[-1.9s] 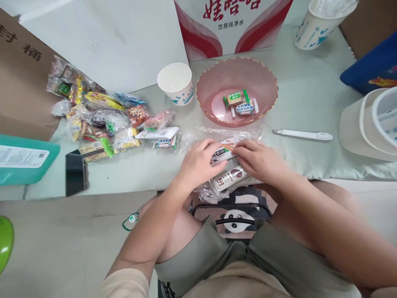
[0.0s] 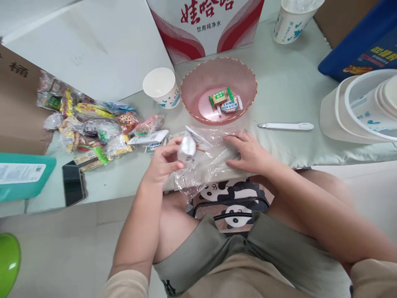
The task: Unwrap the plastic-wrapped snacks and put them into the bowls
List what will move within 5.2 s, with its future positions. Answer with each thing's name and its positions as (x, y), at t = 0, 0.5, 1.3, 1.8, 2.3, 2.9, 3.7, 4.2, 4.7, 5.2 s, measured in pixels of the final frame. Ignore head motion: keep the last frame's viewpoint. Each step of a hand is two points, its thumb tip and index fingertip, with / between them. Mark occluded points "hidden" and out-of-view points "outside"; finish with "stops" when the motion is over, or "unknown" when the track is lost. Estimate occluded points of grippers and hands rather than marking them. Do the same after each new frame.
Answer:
pair of long white snack packets: (188, 148) (199, 85) (215, 102) stops
clear plastic wrap sheet: (210, 160) (204, 156) (219, 155) (227, 162) (239, 150) (231, 154) (222, 150) (232, 154) (231, 150) (217, 170)
left hand: (184, 166)/(186, 156) (207, 96)/(190, 79) (199, 147)/(190, 131) (195, 144)/(180, 127) (202, 148)/(200, 145) (196, 149)/(191, 144) (183, 140)/(179, 141) (192, 137)/(192, 137) (193, 146)/(189, 121) (204, 167)/(206, 131)
right hand: (228, 159)/(222, 139) (227, 149)/(224, 143) (244, 147)/(240, 136) (261, 136)/(262, 134) (278, 118)/(289, 118) (253, 130)/(258, 131) (260, 128)/(264, 133) (270, 120)/(265, 143) (278, 138)/(271, 118) (227, 163)/(220, 152)

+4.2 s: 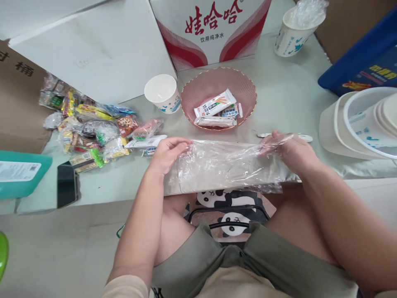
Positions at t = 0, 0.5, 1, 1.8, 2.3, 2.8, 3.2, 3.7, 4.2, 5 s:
clear plastic wrap sheet: (230, 164) (229, 159) (213, 180) (215, 146) (224, 154) (222, 161) (218, 175) (218, 169) (221, 157) (221, 162)
left hand: (190, 144)/(190, 144) (190, 152)/(188, 128) (200, 177)/(204, 140) (205, 149)/(206, 143) (209, 155)/(215, 151) (212, 156)/(214, 151) (208, 161)/(210, 161) (204, 154)/(208, 151) (210, 158)/(212, 149) (213, 153)/(212, 152)
right hand: (269, 131)/(263, 153) (277, 149)/(270, 128) (224, 173)/(217, 161) (225, 146)/(230, 149) (235, 149)/(229, 143) (237, 153)/(225, 142) (234, 165)/(231, 170) (237, 157)/(241, 143) (239, 152)/(245, 134) (230, 154)/(232, 151)

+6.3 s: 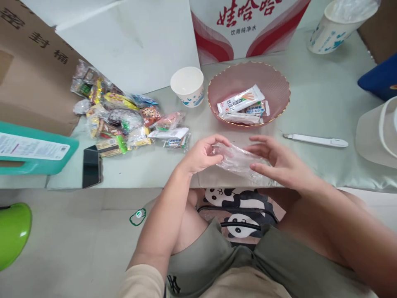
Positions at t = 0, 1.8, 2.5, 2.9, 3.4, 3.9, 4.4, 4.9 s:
clear plastic wrap sheet: (241, 161) (188, 87) hidden hidden hidden hidden hidden hidden
clear plastic wrap sheet: (169, 122) (169, 122) (169, 122) (164, 111) (234, 150) (232, 141) (237, 140) (205, 137)
green and pink cracker packets: (167, 123) (167, 123) (167, 123) (163, 111) (233, 147) (230, 139) (234, 139) (202, 138)
white utility knife: (316, 140) (316, 140) (316, 140) (316, 140) (316, 140) (314, 135) (254, 152) (274, 150)
left hand: (225, 159)/(228, 147) (144, 116)/(151, 125) (123, 123)/(131, 134) (111, 116)/(130, 136) (239, 161)/(238, 143) (234, 151)/(226, 137) (230, 150)/(230, 135) (201, 142)/(193, 131)
right hand: (246, 165)/(246, 148) (175, 68)/(181, 69) (171, 93)/(168, 87) (170, 117)/(166, 115) (237, 145)/(234, 139) (306, 137)/(299, 134) (250, 155)/(247, 171) (270, 152)/(271, 158)

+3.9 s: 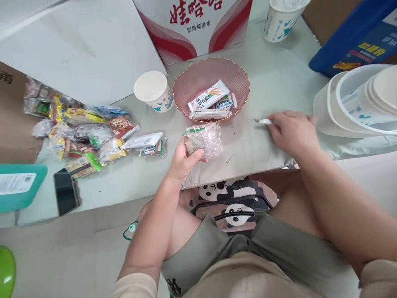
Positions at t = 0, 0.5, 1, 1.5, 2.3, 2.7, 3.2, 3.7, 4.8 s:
clear plastic wrap sheet: (204, 141) (208, 139) (177, 142) (207, 153) (198, 154) (203, 152) (209, 147) (214, 168) (211, 165)
green and pink cracker packets: (202, 139) (205, 139) (174, 143) (206, 155) (214, 159) (207, 155) (207, 151) (209, 156) (211, 159)
white utility knife: (279, 122) (222, 149) (243, 143) (259, 139) (287, 134) stops
left hand: (206, 151)/(199, 137) (201, 150)/(202, 135) (172, 148)/(164, 138) (210, 167)/(203, 154) (186, 153)/(184, 157) (171, 152)/(173, 158) (184, 150)/(175, 138) (188, 195)/(189, 198) (188, 145)/(188, 136)
right hand: (272, 125)/(268, 123) (217, 153)/(221, 167) (241, 145)/(244, 150) (260, 130)/(257, 125) (213, 160)/(205, 149) (241, 145)/(239, 146) (236, 143)/(236, 130) (249, 186)/(248, 191) (208, 164)/(209, 155)

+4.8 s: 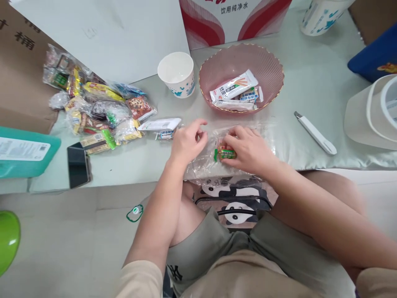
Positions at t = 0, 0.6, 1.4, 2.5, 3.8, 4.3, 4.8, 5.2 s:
clear plastic wrap sheet: (226, 157) (229, 153) (233, 151) (237, 145) (252, 140) (253, 143) (240, 174) (240, 148)
green and pink cracker packets: (227, 151) (263, 135) (244, 89) stops
left hand: (206, 133)/(207, 124) (198, 120)/(202, 120) (197, 119)/(196, 119) (210, 129)/(208, 128) (182, 104)/(197, 119) (209, 131)/(206, 112) (204, 145)/(215, 124) (192, 105)/(203, 98)
right hand: (224, 156)/(225, 147) (249, 138)/(265, 133) (265, 123)/(266, 123) (280, 123)/(272, 111) (292, 129)/(303, 143) (306, 148)/(301, 164) (281, 134)/(249, 123) (242, 137)/(238, 138)

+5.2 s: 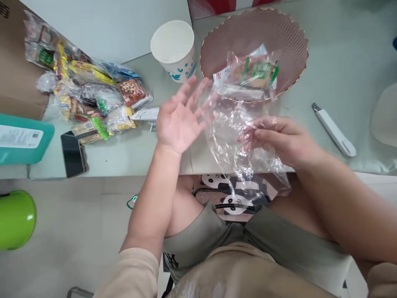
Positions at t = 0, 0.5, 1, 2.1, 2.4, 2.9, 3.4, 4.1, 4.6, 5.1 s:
clear plastic wrap sheet: (243, 145) (240, 140) (236, 151) (236, 143) (240, 132) (225, 125) (241, 130) (240, 143) stops
left hand: (187, 90)/(201, 82) (226, 127)/(230, 125) (217, 114)/(222, 128) unknown
right hand: (246, 133)/(242, 133) (251, 131)/(241, 125) (258, 128)/(257, 135) (245, 131)/(257, 132) (251, 129)/(246, 128) (237, 135)/(244, 144) (251, 127)/(256, 133) (247, 137)/(254, 116) (240, 148)/(235, 143) unknown

